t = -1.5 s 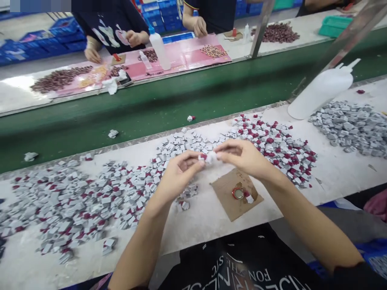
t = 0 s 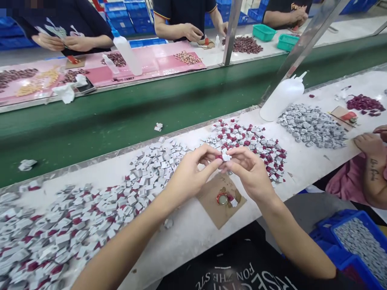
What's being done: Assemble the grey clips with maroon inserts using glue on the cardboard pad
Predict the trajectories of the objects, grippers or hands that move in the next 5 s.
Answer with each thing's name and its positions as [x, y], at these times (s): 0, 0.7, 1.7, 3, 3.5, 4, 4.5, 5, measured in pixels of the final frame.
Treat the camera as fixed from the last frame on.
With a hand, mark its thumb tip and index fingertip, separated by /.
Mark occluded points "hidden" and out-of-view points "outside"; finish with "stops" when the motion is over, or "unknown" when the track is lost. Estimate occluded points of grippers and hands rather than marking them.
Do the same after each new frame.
grey clip with maroon insert: [224, 155] [236, 199] [230, 200] [238, 179] [236, 178] [231, 179] [227, 153] [167, 109]
small grey plastic piece: hidden hidden [203, 182] [224, 177] [228, 176] [227, 177] [222, 151] hidden
left hand: [220, 160]/[223, 158] [187, 177]/[184, 175] [208, 185]/[201, 179] [230, 182]/[224, 175] [235, 181]/[229, 175] [233, 181]/[229, 177] [228, 152]/[221, 150] [173, 112]/[165, 111]
right hand: [225, 161]/[226, 155] [241, 198]/[237, 196] [235, 203]/[229, 203] [241, 179]/[241, 178] [239, 178]/[240, 176] [233, 179]/[230, 176] [234, 153]/[233, 139] [265, 104]/[295, 92]

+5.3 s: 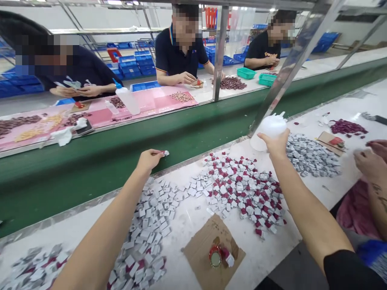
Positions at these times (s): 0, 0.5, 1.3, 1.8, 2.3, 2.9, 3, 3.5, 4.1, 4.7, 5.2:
large white glue bottle: [269, 131] [318, 153] outside outside outside outside outside outside outside outside outside
grey clip with maroon insert: [166, 153] [149, 166] [149, 166] hidden hidden hidden hidden hidden hidden hidden hidden
left hand: [168, 154]/[161, 154] [218, 222]/[209, 194] outside outside outside outside outside outside outside outside outside
right hand: [255, 131]/[277, 124] [297, 166]/[308, 131] outside/[250, 289] outside/[248, 287] outside/[248, 288] outside outside outside outside outside outside

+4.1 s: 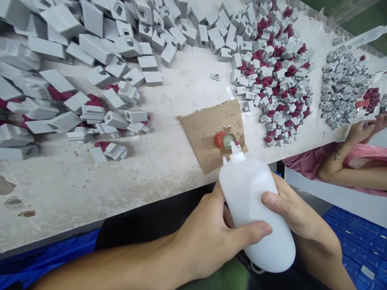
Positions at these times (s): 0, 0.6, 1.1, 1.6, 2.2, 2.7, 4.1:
large white glue bottle: [256, 211] [259, 215] stops
left hand: [273, 238]/[249, 192] [275, 242]/[250, 191] [274, 242]/[248, 191] [270, 242]/[249, 194] [271, 241]/[250, 195] [272, 244]/[251, 195] [281, 237]/[253, 193]

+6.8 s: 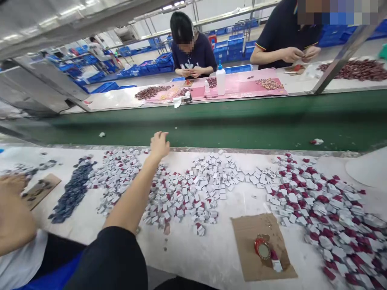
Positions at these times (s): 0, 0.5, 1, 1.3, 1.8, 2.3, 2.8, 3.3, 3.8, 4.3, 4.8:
grey clip with maroon insert: hidden hidden hidden [214, 176] [277, 237] [299, 262] [290, 271] [285, 261] [284, 265] [280, 264] [281, 265]
grey clip with maroon insert: [317, 142] [317, 142] [297, 137] [305, 147] hidden hidden hidden hidden hidden hidden hidden
small grey plastic piece: hidden hidden hidden hidden hidden hidden hidden hidden [240, 210] [242, 232] [249, 236]
left hand: [170, 142]/[170, 136] [163, 137]/[162, 137] unknown

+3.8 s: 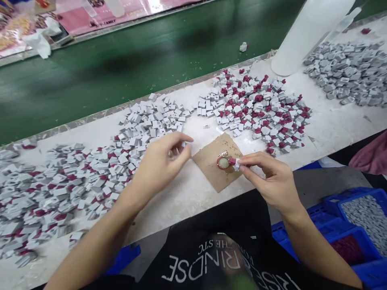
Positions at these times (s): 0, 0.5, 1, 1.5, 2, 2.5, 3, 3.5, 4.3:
grey clip with maroon insert: [235, 164] [232, 165] [232, 165] [252, 145] [243, 143] [235, 148] [199, 106] [153, 78] [137, 74]
small grey plastic piece: [187, 144] [202, 166] [203, 162] [215, 149] [229, 142] [227, 145] hidden hidden hidden
grey clip with maroon insert: [243, 47] [243, 47] [243, 47] [243, 47] [243, 47] [243, 47] [243, 47] [245, 79] [248, 124]
left hand: [190, 146]/[193, 144] [201, 168]/[206, 167] [208, 166]/[207, 160] [222, 155]/[219, 150] [238, 148]/[235, 142] [235, 150]/[235, 145] [204, 112]/[201, 112] [152, 81]/[148, 81] [159, 102]/[168, 98]
right hand: [241, 166]/[237, 165] [239, 168]/[234, 168] [237, 169]/[232, 168] [256, 147]/[256, 144] [250, 144]/[249, 141] [241, 148]/[241, 146] [229, 105]/[230, 95] [166, 71]/[166, 67] [240, 134]/[250, 126]

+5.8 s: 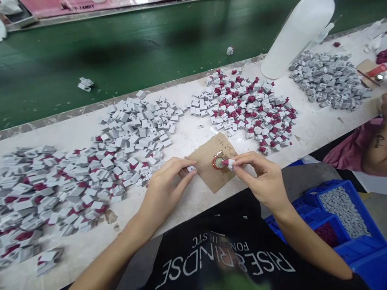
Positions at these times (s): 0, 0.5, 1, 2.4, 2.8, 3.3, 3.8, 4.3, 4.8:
grey clip with maroon insert: [229, 164] [233, 164] hidden [162, 54] [137, 51] [109, 62] stops
small grey plastic piece: [191, 169] [193, 169] [221, 141] hidden hidden hidden hidden hidden hidden
grey clip with maroon insert: [230, 51] [230, 51] [230, 51] [230, 51] [155, 54] [183, 53] [269, 122] [234, 172] [236, 170]
small grey plastic piece: hidden hidden hidden hidden hidden [164, 105] [215, 128] [209, 161] [203, 166]
left hand: [192, 172]/[197, 167] [202, 172]/[202, 167] [234, 148]/[228, 139] [183, 91]/[178, 88] [153, 76]/[149, 72] [172, 109]/[169, 106] [223, 125]/[212, 126] [226, 160]/[216, 158] [214, 170]/[210, 166]
right hand: [234, 165]/[232, 167] [233, 165]/[232, 166] [250, 137]/[248, 136] [212, 85]/[206, 72] [157, 66]/[160, 59] [202, 94]/[203, 88] [236, 142]/[239, 133] [227, 170]/[228, 166] [239, 168]/[236, 169]

